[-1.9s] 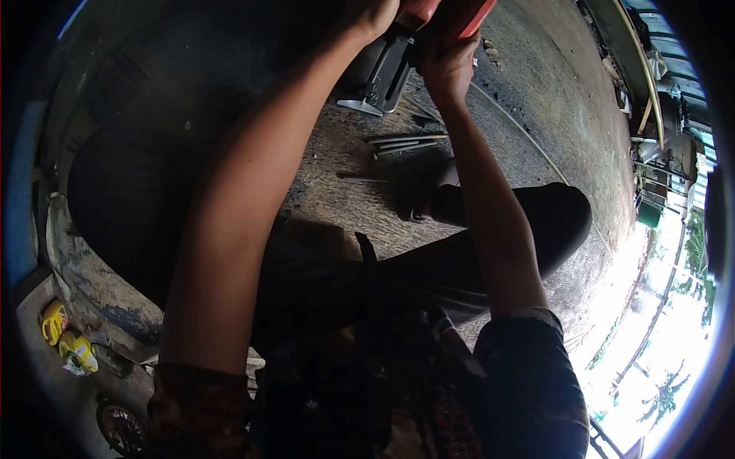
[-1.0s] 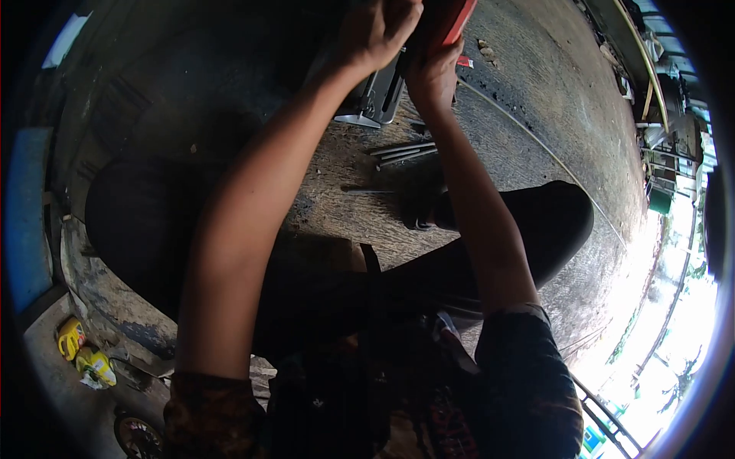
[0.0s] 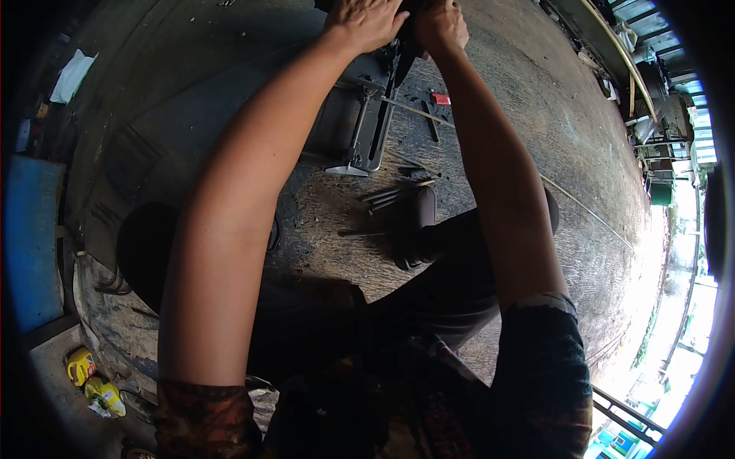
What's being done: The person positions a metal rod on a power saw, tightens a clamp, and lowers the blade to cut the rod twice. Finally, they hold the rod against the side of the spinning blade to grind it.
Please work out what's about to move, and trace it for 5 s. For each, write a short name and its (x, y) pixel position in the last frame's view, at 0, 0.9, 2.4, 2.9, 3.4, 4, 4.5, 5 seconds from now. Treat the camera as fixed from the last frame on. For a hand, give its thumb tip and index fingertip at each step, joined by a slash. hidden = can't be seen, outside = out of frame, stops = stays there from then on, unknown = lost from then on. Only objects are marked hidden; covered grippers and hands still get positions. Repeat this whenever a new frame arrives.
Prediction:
short metal rod: hidden (300, 74) (275, 97) (273, 149) stops
left hand: (404, 10)/outside (299, 119)/(292, 94) (272, 140)/(259, 119) (271, 165)/(263, 140) (301, 161)/(307, 135) (317, 157)/(322, 135) (336, 166)/(326, 164) (343, 168)/(325, 167)
right hand: (417, 9)/outside (323, 88)/(321, 80) (287, 108)/(287, 103) (301, 141)/(303, 132) (332, 172)/(354, 165) (360, 170)/(358, 176) (361, 165)/(361, 171) (353, 167)/(355, 171)

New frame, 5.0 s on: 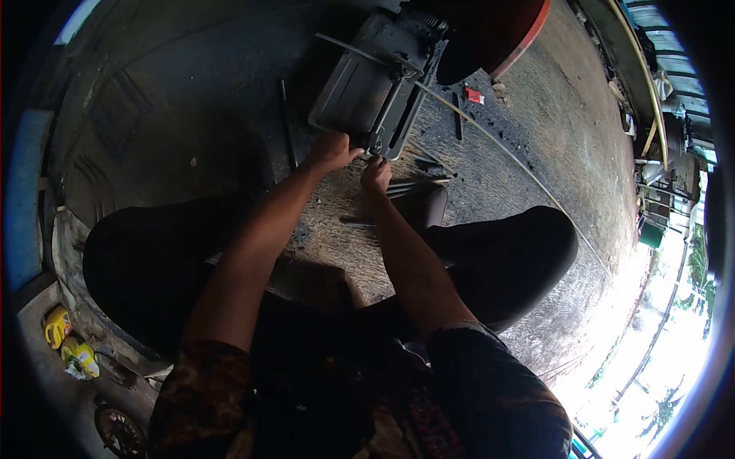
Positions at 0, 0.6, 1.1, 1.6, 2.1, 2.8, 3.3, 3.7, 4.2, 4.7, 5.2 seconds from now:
red chop saw: (491, 25) (491, 25) (491, 25) (491, 25) (491, 25) (491, 25) (494, 6) outside (479, 16) (472, 23) (467, 35)
left hand: (361, 153)/(340, 148) (359, 153)/(343, 146) (366, 158)/(345, 151) (368, 156)/(346, 149) (352, 172)/(375, 123) (402, 126)/(442, 85) outside outside outside outside (512, 12)/(486, 9)
right hand: (372, 154)/(372, 158) (367, 154)/(367, 162) (380, 158)/(369, 163) (376, 153)/(366, 157) (388, 160)/(413, 146) (482, 132)/(482, 127) (520, 2)/outside outside/(559, 1) (518, 3)/(558, 4) outside (507, 8)/(551, 1)

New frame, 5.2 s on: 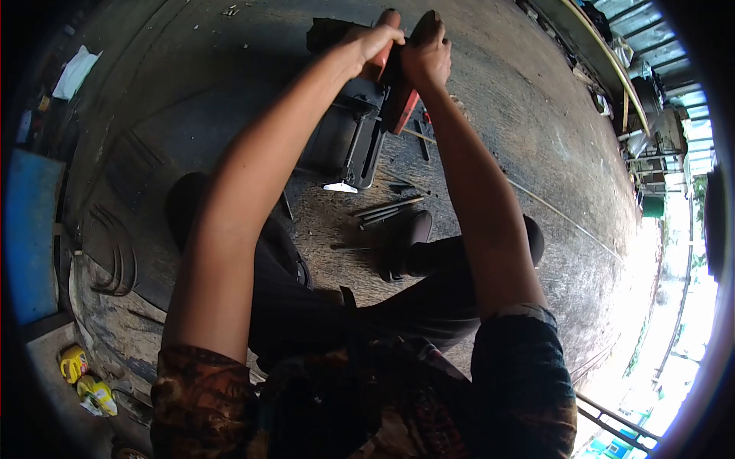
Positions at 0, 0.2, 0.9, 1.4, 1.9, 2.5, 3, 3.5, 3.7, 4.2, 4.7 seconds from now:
red chop saw: (392, 69) (387, 75) (376, 85) (376, 85) stops
left hand: (405, 42)/(392, 46) (394, 61)/(386, 68) (374, 107)/(367, 112) (369, 116)/(364, 117) stops
right hand: (408, 39)/(443, 16) (405, 49)/(443, 32) (395, 76)/(429, 55) (395, 83)/(427, 59) (390, 59)/(424, 49) (392, 55)/(423, 48) (392, 54)/(423, 48) (402, 67)/(421, 52) (402, 67)/(419, 53) (396, 57)/(422, 50) (396, 58)/(423, 47)

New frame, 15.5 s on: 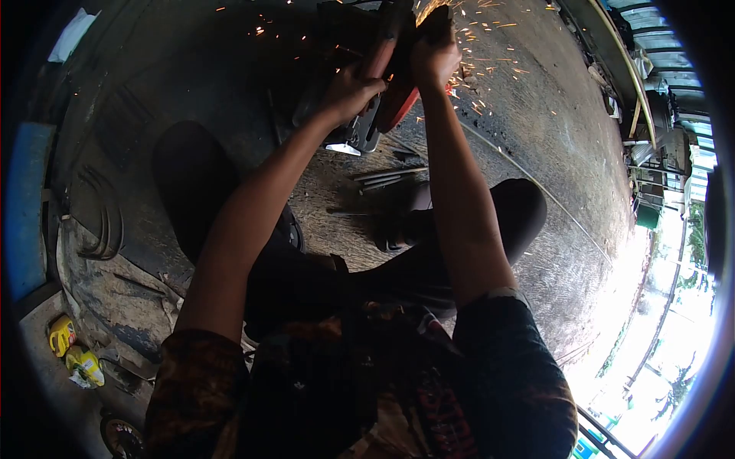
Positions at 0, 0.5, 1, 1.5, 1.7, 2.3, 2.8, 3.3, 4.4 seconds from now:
red chop saw: (395, 56) (394, 57) (394, 57) (394, 58) (393, 59) (392, 61) (382, 75) (419, 35) outside
left hand: (385, 85)/(381, 80) (385, 84)/(379, 82) (384, 85)/(380, 79) (386, 86)/(379, 82) (384, 86)/(378, 81) (381, 93)/(378, 85) (372, 105)/(366, 92) outside outside
right hand: (428, 34)/(439, 25) (429, 32)/(439, 25) (427, 34)/(438, 25) (428, 33)/(437, 25) (429, 36)/(438, 30) (426, 38)/(440, 27) (415, 53)/(440, 35) outside outside

